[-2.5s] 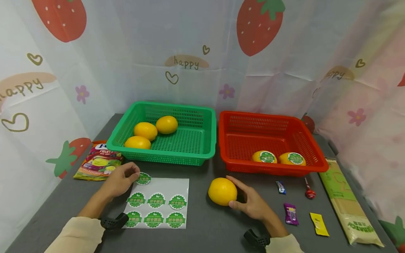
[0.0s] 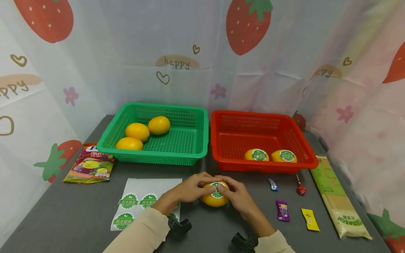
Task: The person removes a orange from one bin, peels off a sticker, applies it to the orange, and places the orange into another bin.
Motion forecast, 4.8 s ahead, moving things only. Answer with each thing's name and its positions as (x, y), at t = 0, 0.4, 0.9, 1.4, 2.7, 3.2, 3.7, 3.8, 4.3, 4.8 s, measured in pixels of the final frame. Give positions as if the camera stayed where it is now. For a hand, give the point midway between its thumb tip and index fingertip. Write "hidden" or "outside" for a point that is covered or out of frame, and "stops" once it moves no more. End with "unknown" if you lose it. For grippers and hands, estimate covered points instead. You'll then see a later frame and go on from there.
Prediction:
orange: (215, 195) (215, 193) (215, 194) (218, 194) (237, 152) (233, 153) stops
round green and white sticker: (217, 190) (216, 189) (216, 189) (218, 188) (237, 149) (233, 148) stops
left hand: (215, 179) (213, 178) (212, 180) (219, 186) (235, 151) (235, 145) (203, 119) (189, 115) (128, 121) (118, 137)
right hand: (213, 177) (220, 177) (279, 145) (289, 154) (292, 155) (293, 155) (292, 155) (291, 155) (292, 155) (292, 143)

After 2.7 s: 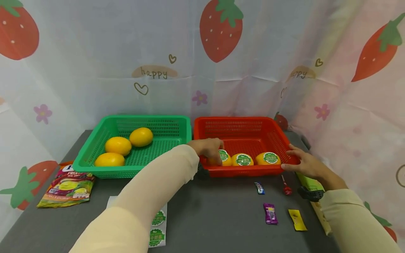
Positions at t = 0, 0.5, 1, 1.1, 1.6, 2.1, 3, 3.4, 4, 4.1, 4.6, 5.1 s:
orange: (141, 137) (141, 137) (141, 137) (141, 137) (141, 137) (141, 137) (141, 137) (141, 137) (140, 142) (140, 141) (141, 143) (145, 154)
left hand: (219, 157) (219, 151) (184, 127) (169, 125) (106, 136) (97, 152) (96, 156) stops
right hand: (275, 156) (275, 156) (275, 156) (274, 156) (275, 156) (274, 145) (167, 116) (147, 130) (147, 136) (147, 137) (144, 138) (146, 146)

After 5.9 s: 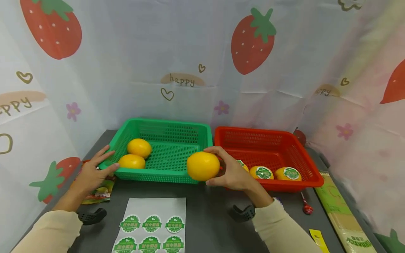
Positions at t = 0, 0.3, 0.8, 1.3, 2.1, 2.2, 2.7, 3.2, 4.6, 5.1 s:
orange: (203, 166) (218, 201) (220, 214) (220, 215) (219, 216) (219, 216) (219, 218) (220, 218) (220, 219) (225, 216)
round green and white sticker: (175, 224) (175, 224) (175, 224) (175, 224) (176, 215) (176, 212) (216, 207) (220, 210) (222, 212) (226, 208)
left hand: (120, 155) (120, 155) (135, 162) (173, 198) (174, 202) (176, 198) (213, 194) (223, 201) (225, 207) (226, 205)
right hand: (201, 164) (216, 195) (217, 207) (218, 204) (218, 204) (219, 205) (218, 209) (218, 208) (287, 158) (294, 167)

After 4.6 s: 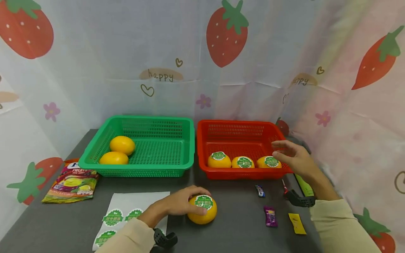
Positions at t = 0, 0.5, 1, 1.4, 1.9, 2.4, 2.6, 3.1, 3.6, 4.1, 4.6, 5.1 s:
orange: (202, 209) (206, 206) (238, 148) (259, 139) (256, 150) stops
round green and white sticker: (204, 202) (207, 198) (238, 140) (259, 132) (257, 146) stops
left hand: (206, 197) (208, 196) (236, 143) (254, 134) (252, 148) (247, 134) (242, 123) (190, 110) (124, 128) (100, 149) unknown
right hand: (264, 148) (274, 157) stops

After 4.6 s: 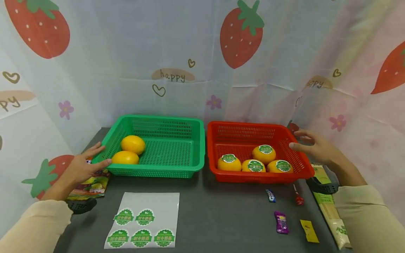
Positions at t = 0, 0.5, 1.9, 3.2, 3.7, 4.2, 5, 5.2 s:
orange: (133, 145) (133, 145) (133, 145) (163, 145) (200, 189) (210, 205) stops
right hand: (282, 139) (230, 125) (141, 138) (167, 142) (201, 183) (210, 198) stops

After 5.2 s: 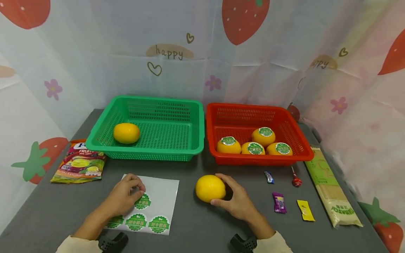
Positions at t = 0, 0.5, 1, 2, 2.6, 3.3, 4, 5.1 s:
orange: (210, 188) (210, 189) (210, 190) (210, 191) (210, 191) (212, 187) (240, 139) (242, 137)
round green and white sticker: (142, 201) (160, 180) (207, 182) (210, 187) (212, 188) (213, 181) (241, 130) (243, 132)
left hand: (146, 187) (159, 169) (203, 169) (213, 179) (208, 176) (215, 179) (241, 135) (239, 115)
right hand: (210, 183) (210, 184) (210, 183) (211, 178) (212, 174) (281, 137) (288, 148) (287, 149)

